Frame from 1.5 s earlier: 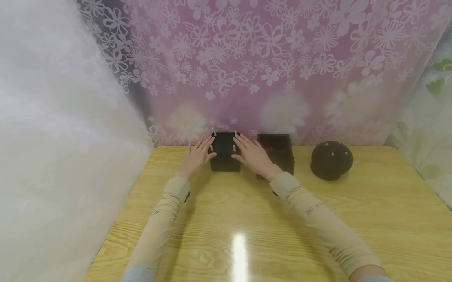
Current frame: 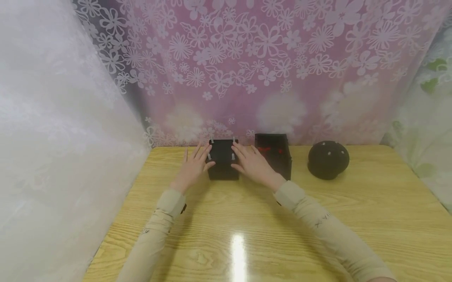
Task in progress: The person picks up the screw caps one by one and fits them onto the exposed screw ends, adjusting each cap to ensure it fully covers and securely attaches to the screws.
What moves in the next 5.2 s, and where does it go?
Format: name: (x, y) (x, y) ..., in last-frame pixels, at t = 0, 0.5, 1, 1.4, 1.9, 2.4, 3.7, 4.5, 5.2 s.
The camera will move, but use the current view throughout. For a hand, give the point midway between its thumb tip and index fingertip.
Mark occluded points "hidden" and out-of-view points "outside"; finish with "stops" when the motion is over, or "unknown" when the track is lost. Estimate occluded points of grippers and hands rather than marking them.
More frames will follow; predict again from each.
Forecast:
black block with four screws: (224, 159) (224, 162) (225, 164) (226, 166) (227, 168) (229, 171) (233, 179) (237, 183) (240, 187)
left hand: (218, 154) (219, 157) (220, 160) (220, 162) (221, 164) (222, 167) unknown
right hand: (237, 156) (237, 159) (239, 162) (240, 164) (241, 166) (243, 169) (248, 178) (253, 183) (255, 186)

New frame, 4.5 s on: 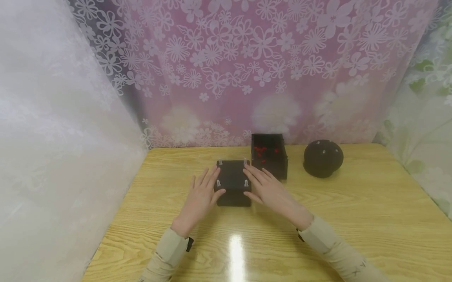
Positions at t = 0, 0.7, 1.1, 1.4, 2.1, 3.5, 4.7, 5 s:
black block with four screws: (234, 182) (237, 186) (240, 188) (243, 189) (254, 189) (262, 187) stops
right hand: (249, 182) (252, 185) (255, 187) (259, 188) (270, 188) (280, 186) (280, 187) (285, 174)

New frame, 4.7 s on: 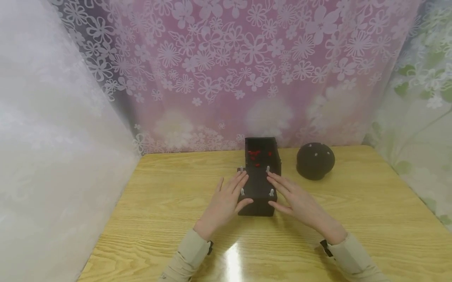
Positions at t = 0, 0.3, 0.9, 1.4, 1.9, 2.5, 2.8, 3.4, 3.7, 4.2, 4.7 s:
right hand: (274, 189) (279, 177) (265, 144) (257, 152) (255, 155) (258, 157) (257, 155) (257, 149) (257, 147) (257, 150) (255, 152)

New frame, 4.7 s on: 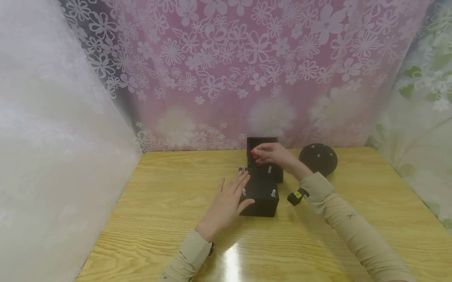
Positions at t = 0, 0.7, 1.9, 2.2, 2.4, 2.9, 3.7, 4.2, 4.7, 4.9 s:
red screw cap: (254, 154) (248, 157) (244, 164) stops
right hand: (257, 152) (251, 156) (246, 162) (246, 163) (246, 164) (246, 165) (252, 154) (262, 144) stops

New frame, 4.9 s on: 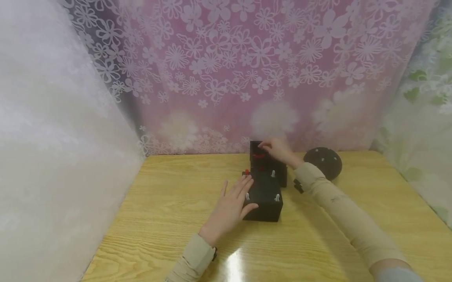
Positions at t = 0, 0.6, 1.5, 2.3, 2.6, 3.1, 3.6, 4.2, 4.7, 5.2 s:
red screw cap: hidden hidden hidden (258, 155) (259, 154) (263, 153) (269, 152) (276, 158) (278, 161) (276, 164)
right hand: (265, 147) (265, 152) (264, 156) (262, 157) (263, 154) (265, 151) (273, 149) (280, 155) (281, 157) (281, 161)

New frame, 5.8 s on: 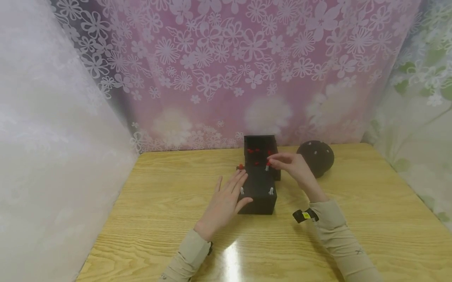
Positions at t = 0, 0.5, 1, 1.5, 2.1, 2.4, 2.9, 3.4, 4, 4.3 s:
right hand: (274, 159) (272, 159) (271, 161) (272, 163) (278, 151) (277, 148) (266, 137) (255, 145) (256, 152) (257, 151)

